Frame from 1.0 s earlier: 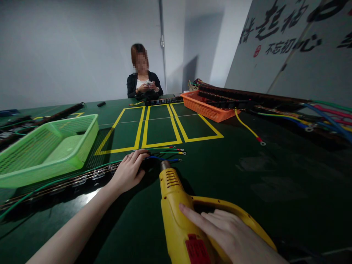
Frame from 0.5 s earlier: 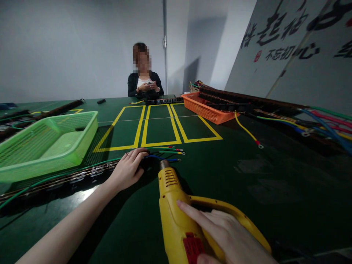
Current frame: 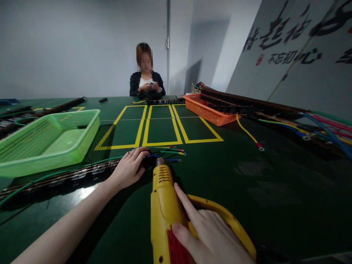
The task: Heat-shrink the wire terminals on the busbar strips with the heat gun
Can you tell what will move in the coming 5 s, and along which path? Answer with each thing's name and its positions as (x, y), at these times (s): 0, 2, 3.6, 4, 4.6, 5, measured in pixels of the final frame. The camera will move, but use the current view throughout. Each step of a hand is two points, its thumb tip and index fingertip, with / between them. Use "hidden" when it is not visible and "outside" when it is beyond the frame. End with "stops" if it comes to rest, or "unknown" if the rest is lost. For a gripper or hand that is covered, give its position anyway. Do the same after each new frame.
yellow heat gun: (168, 214) hidden hidden (184, 208) (155, 205) (172, 200)
left hand: (142, 166)/(150, 155) (142, 167)/(151, 151) (151, 150)/(151, 153) (152, 151)/(154, 151) stops

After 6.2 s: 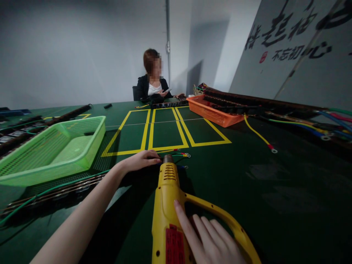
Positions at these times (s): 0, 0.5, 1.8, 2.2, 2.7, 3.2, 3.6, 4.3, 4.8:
yellow heat gun: (169, 210) (192, 210) (191, 209) (204, 207) (179, 209) (166, 214) (192, 206) (171, 211) (174, 213)
left hand: (162, 161)/(162, 162) (160, 163)/(161, 164) (161, 162)/(159, 166) (160, 162)/(159, 165) (161, 162)/(160, 166) (162, 161)/(160, 166) (160, 161)/(161, 155) (160, 159)/(162, 155) (160, 160)/(157, 165)
right hand: (194, 240)/(178, 208) (227, 241)/(207, 206) (228, 241)/(208, 204) (236, 245)/(223, 204) (201, 241)/(187, 207) (191, 245)/(175, 211) (204, 248)/(203, 198) (197, 242)/(180, 207) (203, 243)/(185, 207)

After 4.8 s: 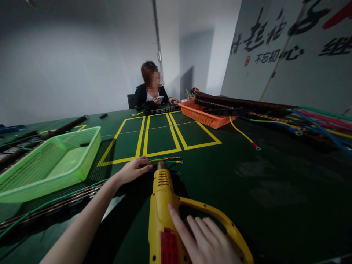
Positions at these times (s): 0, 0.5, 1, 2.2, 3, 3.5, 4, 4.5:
yellow heat gun: (164, 214) (186, 211) (170, 212) (164, 218) (192, 209) (164, 217) (156, 215) (184, 204)
left hand: (153, 166)/(151, 171) (154, 169)/(153, 172) (156, 169)/(155, 170) (152, 162)/(151, 162) (152, 162)/(150, 161) (153, 163)/(149, 160) (149, 160)/(147, 160) (150, 159)/(148, 160)
right hand: (192, 240)/(173, 208) (199, 257)/(194, 201) (195, 242)/(178, 206) (186, 247)/(172, 212) (200, 261)/(205, 200) (179, 258)/(172, 205) (163, 258)/(162, 205) outside/(191, 196)

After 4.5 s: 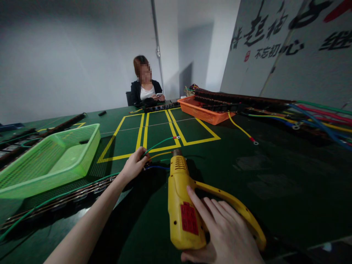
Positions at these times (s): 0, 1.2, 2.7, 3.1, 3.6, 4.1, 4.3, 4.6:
yellow heat gun: (183, 197) (161, 209) (161, 212) (180, 202) (171, 206) (159, 215) (161, 214) (162, 214)
right hand: (180, 261)/(190, 189) (182, 236)/(167, 200) (183, 244)/(169, 204) outside/(190, 191) (191, 239)/(180, 205) (185, 243)/(165, 210) (183, 245)/(166, 211) (190, 241)/(169, 209)

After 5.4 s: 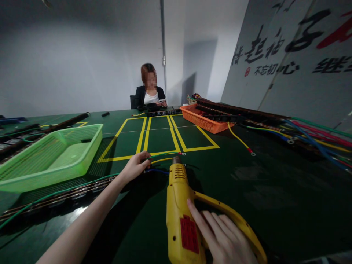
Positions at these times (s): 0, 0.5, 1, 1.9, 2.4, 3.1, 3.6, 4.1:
yellow heat gun: (181, 208) (155, 214) (171, 205) (167, 207) (172, 204) (180, 200) (161, 211) (173, 209)
right hand: (200, 255)/(191, 202) (177, 241)/(162, 209) (178, 253)/(179, 199) (180, 250)/(174, 205) (179, 256)/(178, 198) outside/(188, 198) (178, 247)/(167, 205) outside/(181, 201)

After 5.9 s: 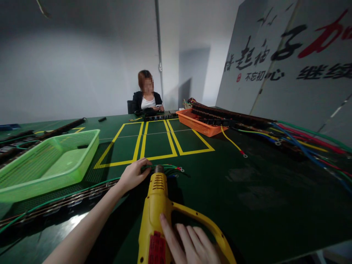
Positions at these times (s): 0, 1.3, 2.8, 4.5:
black busbar strip with colored wires: (79, 199) (88, 196) (148, 142) (221, 120)
left hand: (150, 168)/(152, 167) (152, 168)/(153, 166) (168, 195)/(179, 193) (165, 190)/(174, 186)

